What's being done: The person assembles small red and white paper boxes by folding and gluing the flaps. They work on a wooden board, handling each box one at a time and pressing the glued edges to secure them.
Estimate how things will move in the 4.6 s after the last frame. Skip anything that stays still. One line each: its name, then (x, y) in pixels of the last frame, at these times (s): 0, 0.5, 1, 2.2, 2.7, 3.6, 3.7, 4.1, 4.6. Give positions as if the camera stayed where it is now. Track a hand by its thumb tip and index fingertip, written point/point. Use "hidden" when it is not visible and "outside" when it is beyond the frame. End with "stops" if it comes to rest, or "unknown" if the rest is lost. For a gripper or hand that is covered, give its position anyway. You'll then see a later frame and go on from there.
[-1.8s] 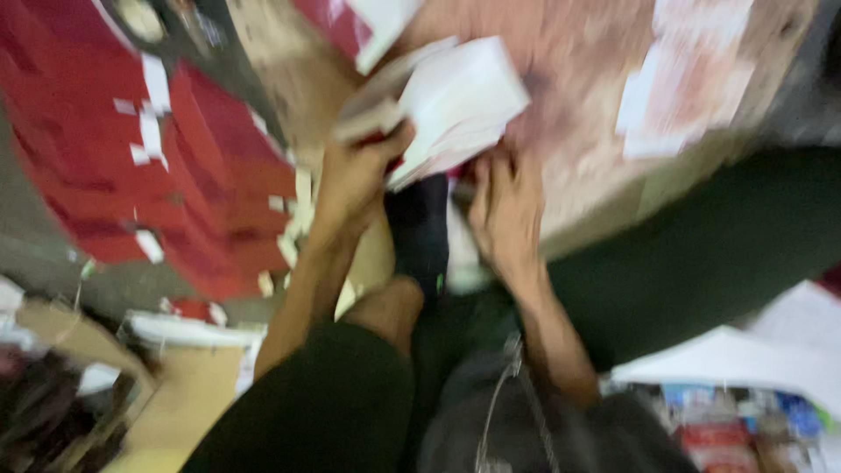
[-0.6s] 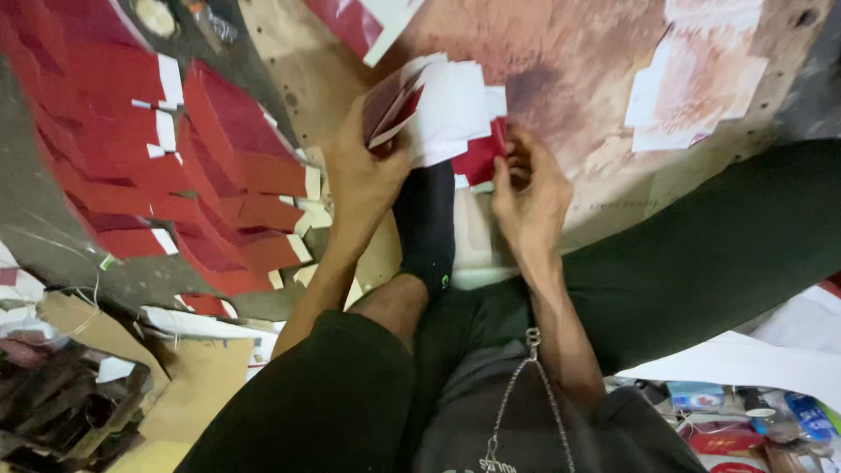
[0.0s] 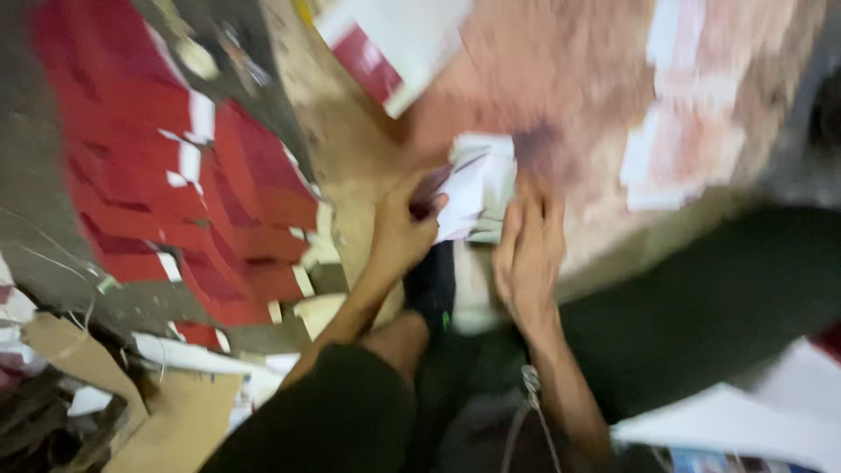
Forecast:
bunch of flat red and white box blanks: (463, 192) (465, 183) (451, 161) (449, 164) (445, 156) (446, 198) (437, 199) (465, 185) (457, 184)
left hand: (434, 181)/(416, 158) (436, 167)/(423, 134) (436, 168)/(431, 136) (436, 181)/(430, 171) (443, 209)/(427, 183) (417, 188)/(414, 159) (428, 202)/(426, 185) (430, 179)/(410, 156) (439, 188)/(430, 166)
right hand: (514, 186)/(516, 159) (506, 189)/(503, 155) (494, 194)/(497, 171) (486, 221)/(492, 197) (487, 226)/(492, 210) (487, 266)/(495, 246) (484, 257)/(487, 249) (493, 209)/(496, 189) (493, 214)/(496, 193)

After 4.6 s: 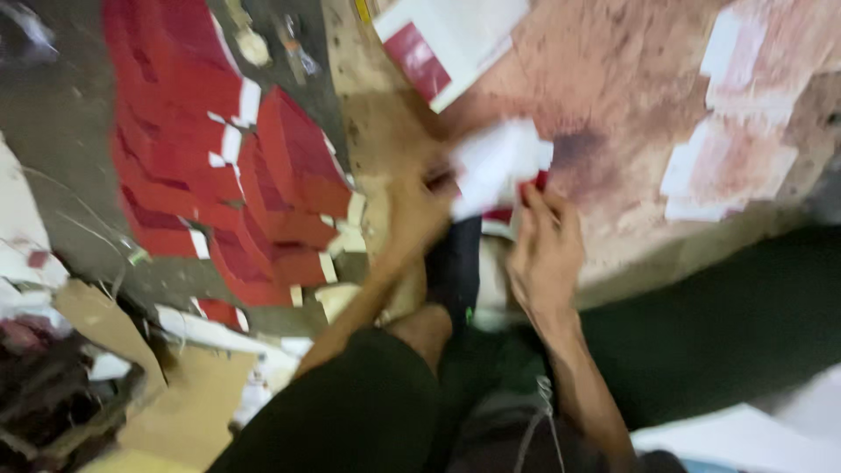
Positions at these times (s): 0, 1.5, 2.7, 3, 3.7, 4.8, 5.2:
bunch of flat red and white box blanks: (486, 166) (477, 152) (481, 178) (484, 177) (488, 158) (473, 130) (493, 182)
left hand: (468, 168)/(459, 146) (465, 161)/(454, 134) (466, 152)/(448, 123) (473, 159)/(453, 141) (473, 157)/(457, 150) (467, 150)/(453, 136) (487, 180)/(472, 153)
right hand: (520, 197)/(525, 176) (515, 195)/(523, 169) (510, 191)/(524, 160) (506, 200)/(520, 175) (513, 199)/(520, 181) (507, 211)/(517, 199) (517, 201)/(525, 177)

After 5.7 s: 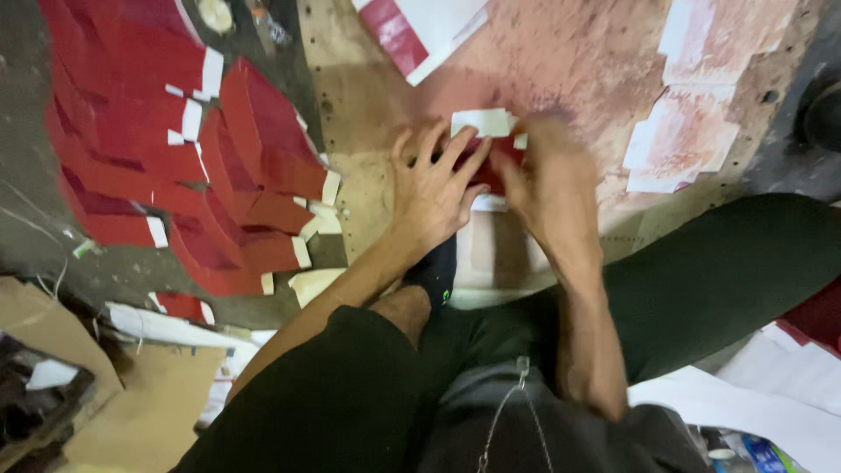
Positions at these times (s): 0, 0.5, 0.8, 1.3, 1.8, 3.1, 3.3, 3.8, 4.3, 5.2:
bunch of flat red and white box blanks: (418, 26) (421, 19) (429, 28) (486, 164) (484, 168) (463, 182) (458, 166) (478, 207) (469, 182) (461, 194)
left hand: (483, 187)/(487, 140) (428, 111)/(416, 74) (421, 67)/(398, 45) (445, 196)/(461, 155) (448, 198)/(453, 164) (433, 178)/(432, 160) (436, 195)/(436, 170) (448, 207)/(442, 181) (447, 180)/(431, 148) (435, 183)/(424, 162)
right hand: (511, 166)/(523, 138) (474, 67)/(512, 32) (462, 54)/(497, 23) (511, 167)/(517, 165) (502, 190)/(519, 185) (505, 193)/(513, 175) (496, 214)/(497, 200) (514, 218)/(520, 195) (504, 180)/(506, 159) (488, 198)/(504, 171)

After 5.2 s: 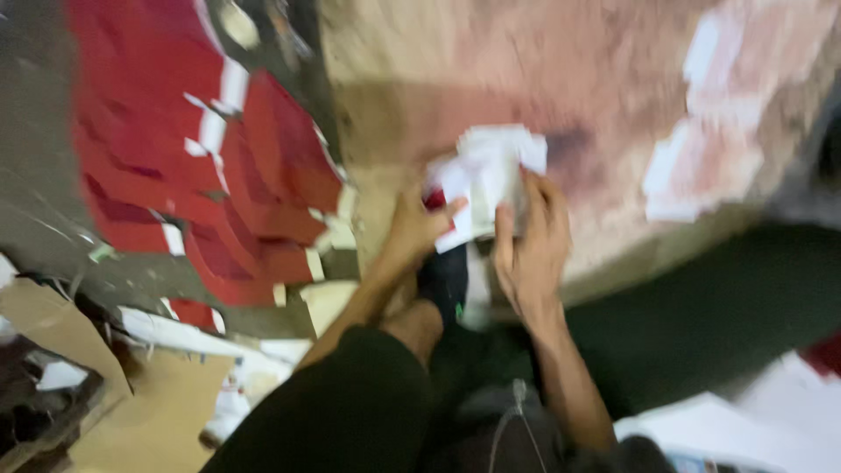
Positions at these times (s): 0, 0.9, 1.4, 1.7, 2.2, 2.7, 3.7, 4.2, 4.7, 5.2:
bunch of flat red and white box blanks: (473, 194) (471, 175) (472, 198) (471, 168) (462, 162) (459, 157) (445, 151) (462, 163) (481, 178) (474, 174)
left hand: (448, 183)/(437, 162) (458, 176)/(452, 160) (452, 187)/(446, 171) (458, 167)/(452, 143) (452, 179)/(441, 161) (452, 186)/(440, 167) (447, 195)/(427, 184) (452, 180)/(435, 161) (463, 204)/(448, 188) (447, 178)/(439, 161)
right hand: (503, 200)/(520, 174) (505, 206)/(527, 178) (504, 200)/(529, 168) (497, 204)/(522, 171) (495, 205)/(519, 173) (501, 220)/(513, 198) (491, 249)/(505, 224) (494, 236)/(505, 217) (497, 215)/(512, 185) (499, 207)/(518, 172)

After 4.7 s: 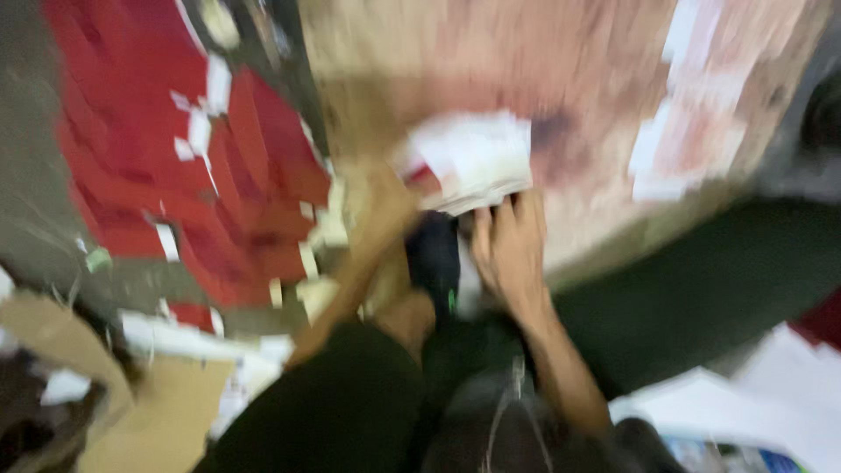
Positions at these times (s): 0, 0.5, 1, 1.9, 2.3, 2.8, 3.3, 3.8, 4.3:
bunch of flat red and white box blanks: (467, 164) (460, 160) (464, 155) (419, 183) (461, 181) (453, 192) (424, 139) (434, 140) (470, 175)
left hand: (450, 191)/(434, 175) (433, 165)/(424, 148) (446, 136)/(433, 111) (407, 185)/(394, 173) (437, 181)/(429, 167) (441, 166)/(426, 158) (429, 153)/(416, 158) (426, 144)/(406, 148) (439, 167)/(425, 159)
right hand: (481, 200)/(494, 169) (481, 191)/(499, 156) (482, 173)/(494, 146) (500, 211)/(508, 191) (481, 207)/(491, 177) (476, 209)/(486, 186) (474, 213)/(491, 186) (476, 203)/(496, 178) (486, 207)/(495, 181)

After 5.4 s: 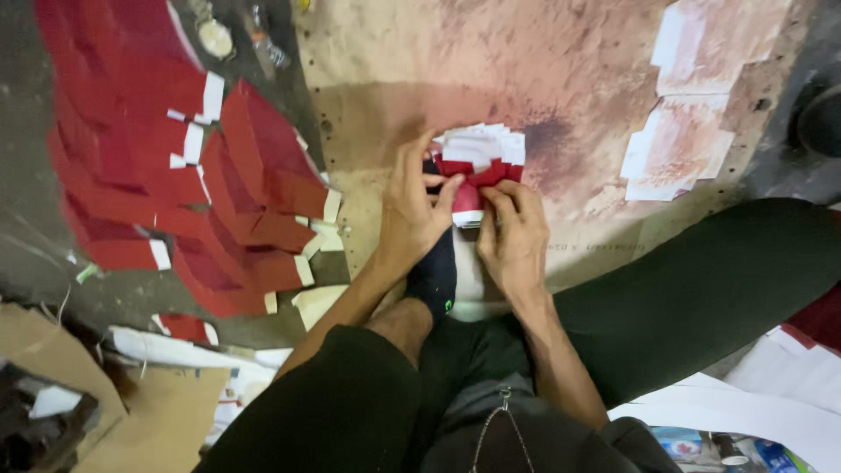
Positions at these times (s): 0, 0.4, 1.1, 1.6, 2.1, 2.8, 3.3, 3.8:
stack of folded red and white boxes: (477, 173) (476, 155) (478, 134) (514, 155) (480, 160) (518, 148) (509, 149) (504, 132)
left hand: (462, 172)/(443, 125) (472, 194)/(478, 145) (462, 180)/(462, 92) (423, 129)/(413, 97) (478, 162)/(481, 153) (525, 200)/(514, 74) (512, 183)/(510, 91) (510, 160)/(511, 106)
right hand: (487, 198)/(489, 177) (494, 123)/(504, 107) (486, 176)/(504, 145) (489, 189)/(531, 122) (502, 166)/(513, 133) (577, 170)/(556, 99) (566, 210)/(562, 104) (525, 174)/(593, 115)

